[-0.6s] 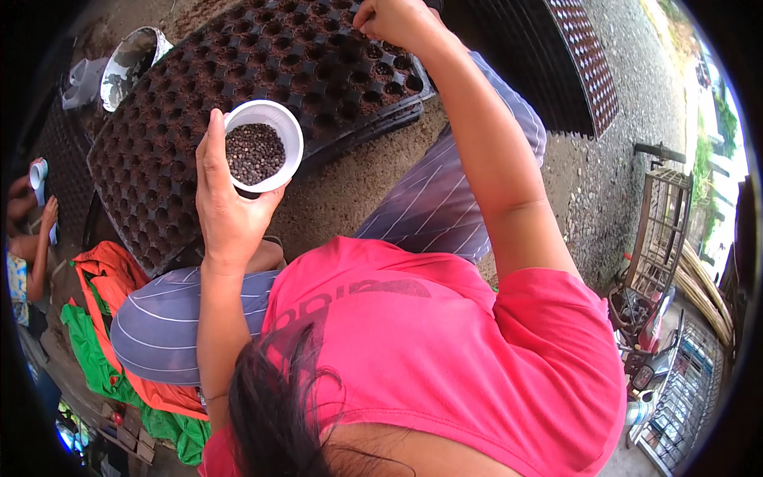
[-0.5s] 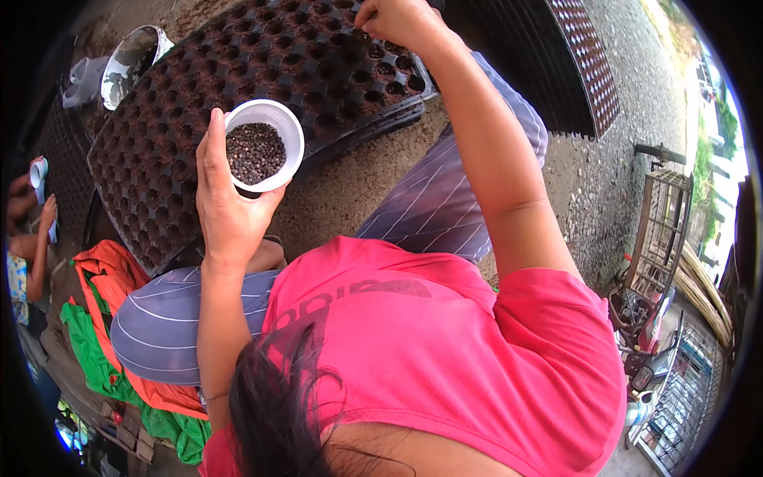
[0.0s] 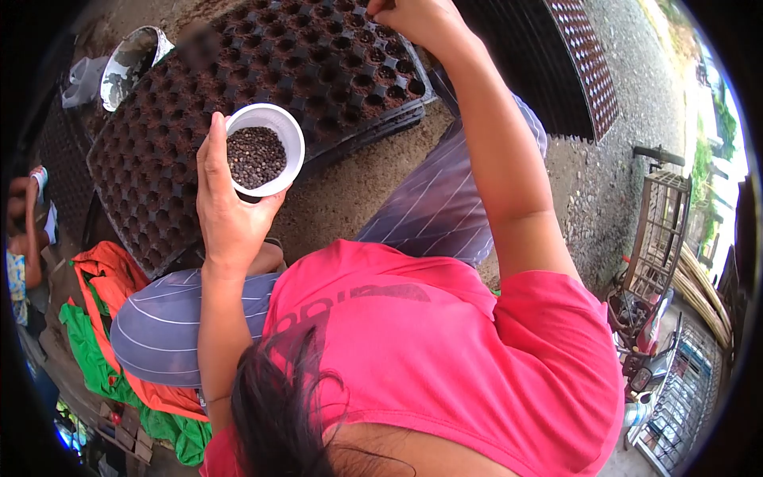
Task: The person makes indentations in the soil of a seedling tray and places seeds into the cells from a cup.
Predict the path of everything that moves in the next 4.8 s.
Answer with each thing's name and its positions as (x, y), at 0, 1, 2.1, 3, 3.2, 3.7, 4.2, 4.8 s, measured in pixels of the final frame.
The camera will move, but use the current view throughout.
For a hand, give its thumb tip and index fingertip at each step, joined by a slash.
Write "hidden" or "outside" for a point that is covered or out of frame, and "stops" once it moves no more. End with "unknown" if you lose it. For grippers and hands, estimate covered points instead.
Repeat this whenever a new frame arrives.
white plastic cup of seeds: (261, 149) (242, 166) (244, 148) (223, 162) (227, 158) (218, 147) (215, 148) (202, 186)
left hand: (281, 177)/(216, 112) (269, 196)/(194, 128) (266, 179)/(195, 113) (261, 185)/(178, 131) (256, 185)/(175, 132) (245, 177)/(165, 122) (241, 174)/(166, 120) (237, 200)/(153, 158)
right hand: (381, 15)/(373, 11) (386, 76)/(387, 73) outside (248, 168)/(237, 160) (235, 125)/(238, 122) outside outside (229, 171)/(230, 167)

